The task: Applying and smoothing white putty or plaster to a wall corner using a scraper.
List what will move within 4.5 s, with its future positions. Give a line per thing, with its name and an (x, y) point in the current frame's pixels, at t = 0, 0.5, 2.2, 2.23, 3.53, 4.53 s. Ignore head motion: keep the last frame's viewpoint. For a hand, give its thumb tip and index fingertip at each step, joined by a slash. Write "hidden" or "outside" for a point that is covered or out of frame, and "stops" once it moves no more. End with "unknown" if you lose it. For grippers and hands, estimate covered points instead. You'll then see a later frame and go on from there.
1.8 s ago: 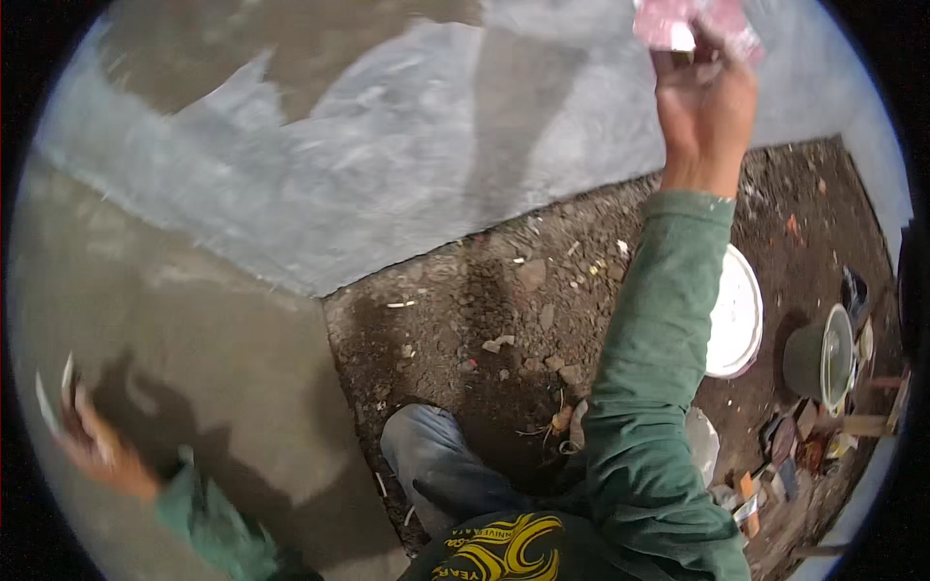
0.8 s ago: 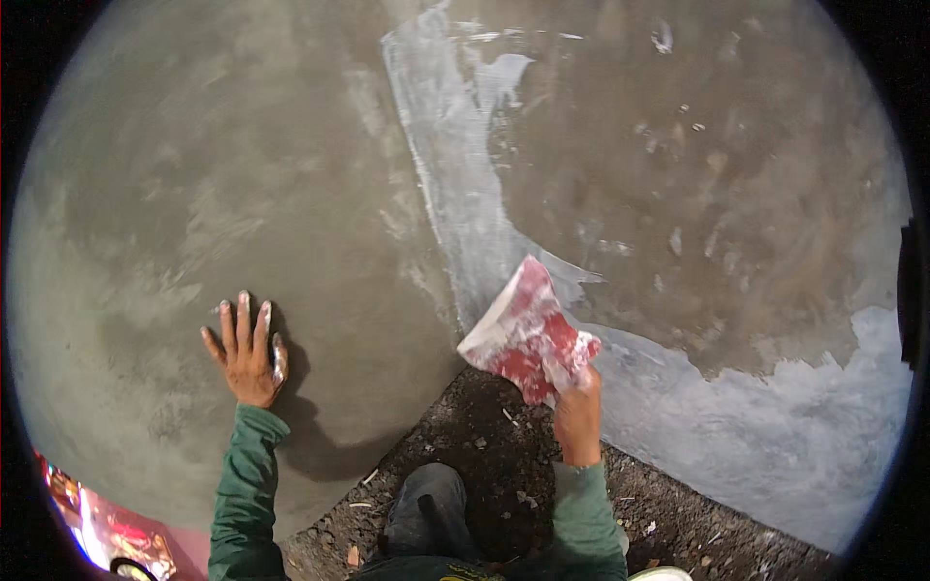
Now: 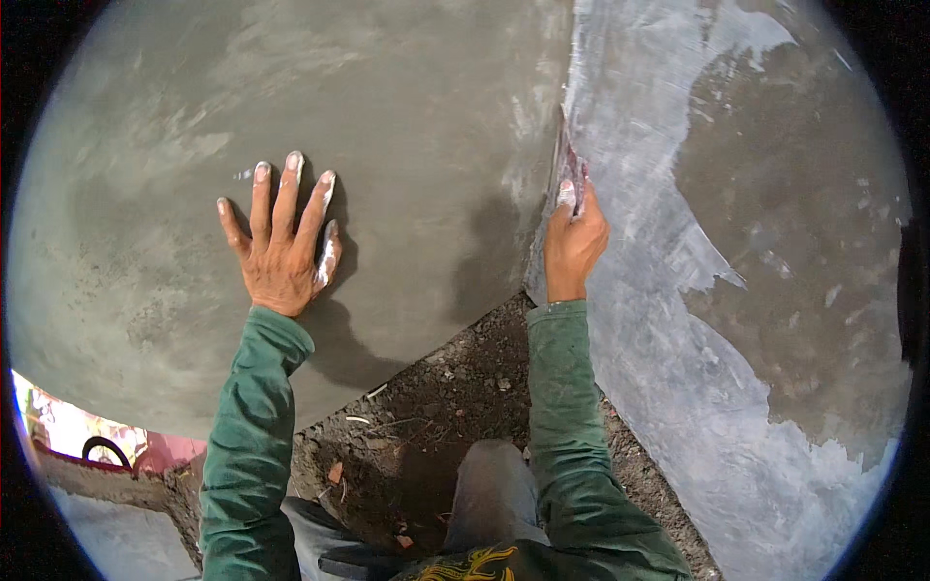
red plastic putty scraper: (574, 163) (537, 149) (576, 212) (578, 207) (532, 235) (413, 211)
left hand: (325, 222)/(328, 174) (325, 226)/(332, 179) (302, 138)/(304, 79) (295, 138)/(304, 85) (278, 120)/(297, 66) (278, 97)/(298, 23)
right hand: (569, 197)/(581, 177) (514, 202)/(524, 181) (573, 253)/(580, 254) (571, 247)/(581, 248) (534, 268)/(539, 253) (429, 264)/(428, 227)

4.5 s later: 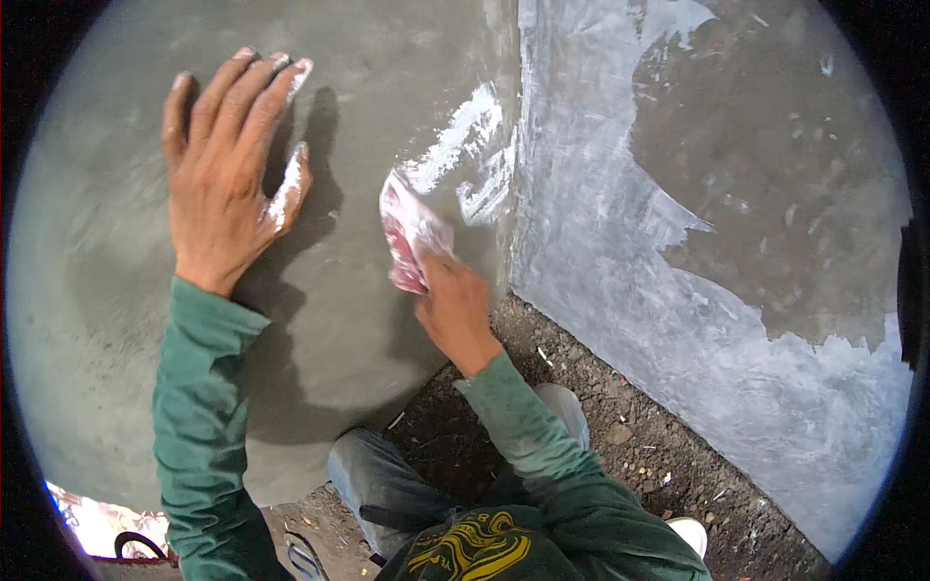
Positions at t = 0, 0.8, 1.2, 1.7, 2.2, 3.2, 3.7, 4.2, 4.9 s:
red plastic putty scraper: (411, 235) (473, 197) (446, 278) (538, 188) (509, 223) (505, 238) (468, 241) (534, 190) (511, 177)
left hand: (284, 143)/(301, 68) (300, 148)/(324, 64) (282, 154)/(310, 75) (295, 151)/(326, 69) (307, 127)/(311, 63) (299, 149)/(322, 66) (292, 155)/(320, 70) (303, 161)/(331, 74) unknown
right hand: (435, 281)/(428, 247) (470, 241)/(478, 201) (456, 297)/(455, 275) (543, 209)/(547, 200) (504, 238)/(503, 217) (509, 260)/(508, 248) (485, 261)/(485, 243) (539, 217)/(542, 197) (526, 201)/(529, 175)

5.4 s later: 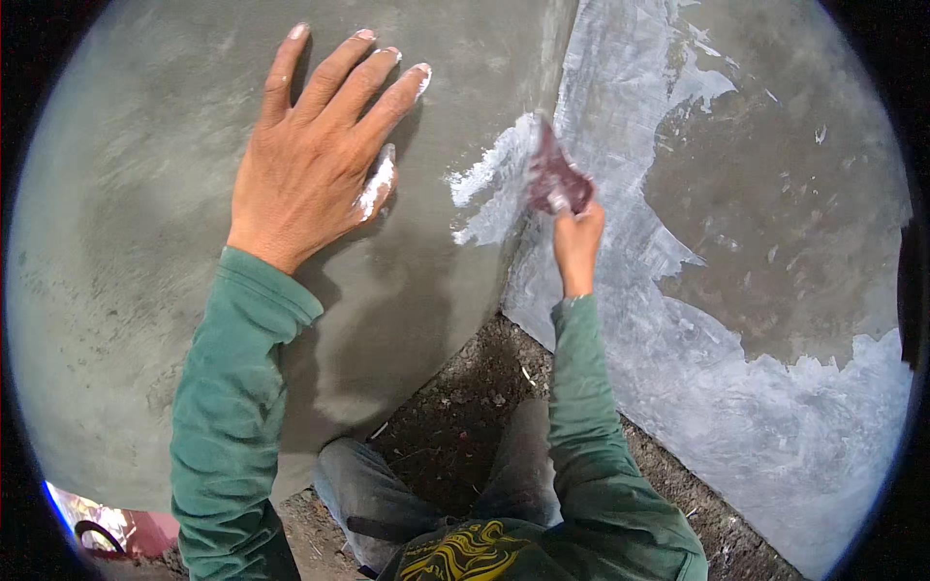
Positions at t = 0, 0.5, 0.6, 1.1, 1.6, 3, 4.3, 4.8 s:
red plastic putty scraper: (554, 174) (522, 212) (556, 206) (552, 191) (523, 166) (517, 174) (518, 216) (501, 286)
left hand: (369, 151)/(423, 74) (370, 154)/(419, 78) (372, 153)/(421, 78) (375, 151)/(433, 73) (390, 116)/(421, 68) unknown
right hand: (549, 201)/(549, 177) (531, 238)/(530, 221) (554, 227)/(554, 217) (552, 213)/(558, 198) (522, 204)/(526, 179) (541, 198)/(542, 169) (513, 250)/(519, 229) (502, 307)/(503, 290)

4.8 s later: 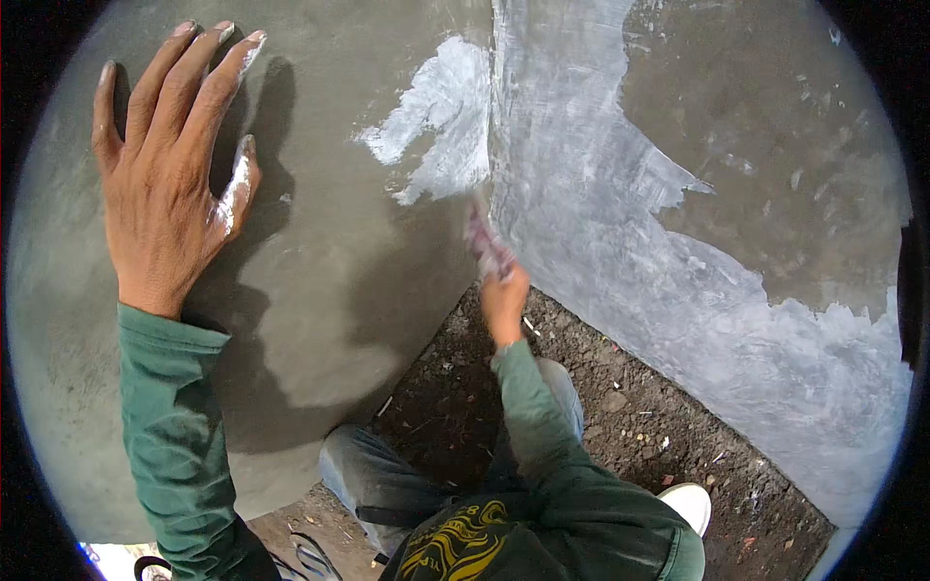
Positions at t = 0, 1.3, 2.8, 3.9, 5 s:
red plastic putty scraper: (485, 238) (506, 136) (501, 222) (513, 150) (497, 205)
left hand: (221, 137)/(251, 46) (228, 137)/(267, 34) (225, 135)/(257, 40) unknown
right hand: (490, 261)/(489, 242) (514, 167)/(516, 140) (501, 248)/(502, 230) (510, 184)/(517, 156) (494, 237)/(498, 216)

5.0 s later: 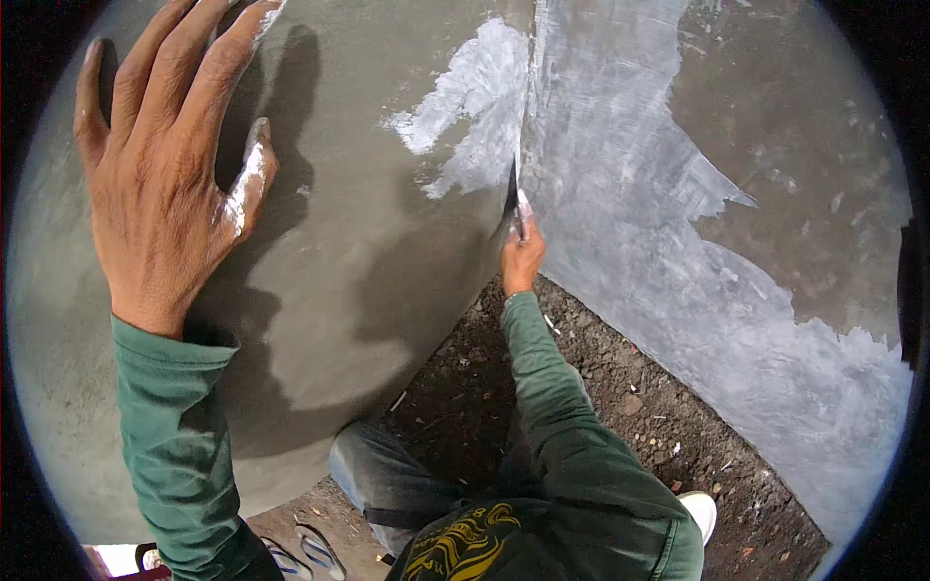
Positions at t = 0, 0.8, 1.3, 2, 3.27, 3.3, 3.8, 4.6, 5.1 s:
red plastic putty scraper: (520, 199) (517, 226) (535, 193) (524, 154) (518, 227) (514, 221) (537, 291) (568, 332) (548, 332)
right hand: (515, 232)/(521, 210) (517, 245)/(520, 234) (533, 223)/(537, 201) (535, 183)/(537, 158) (511, 242)/(511, 230) (503, 240)/(504, 228) (553, 310)/(555, 292) (572, 373)/(582, 352) (628, 449)/(638, 439)

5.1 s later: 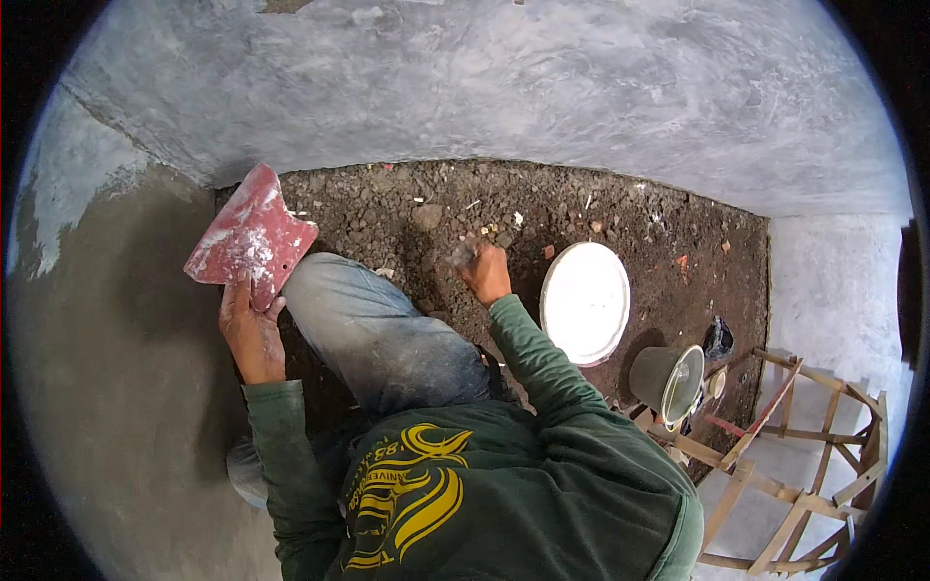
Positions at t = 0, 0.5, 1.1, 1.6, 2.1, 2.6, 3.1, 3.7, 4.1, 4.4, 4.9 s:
red plastic putty scraper: (251, 237) (176, 226) (187, 258) (216, 250) (523, 266) (596, 318) (589, 324) (593, 330) (514, 260) (392, 237) (227, 320)
left hand: (245, 275)/(246, 261) (149, 258)/(153, 243) (168, 282)/(179, 273) (194, 279)/(203, 261) (508, 284)/(516, 287) (524, 327)/(513, 315) (528, 330)/(521, 316) (516, 335)/(511, 313) (494, 328)/(486, 301) (401, 268)/(404, 253) (224, 355)/(229, 333)
right hand: (459, 262)/(462, 244) (495, 273)/(501, 255) (486, 262)/(486, 240) (442, 280)/(437, 219) (531, 316)/(529, 283) (610, 341)/(607, 325) (605, 344)/(599, 333) (616, 349)/(612, 338) (545, 281)/(544, 259) (441, 241)/(430, 217) (268, 244)/(244, 201)

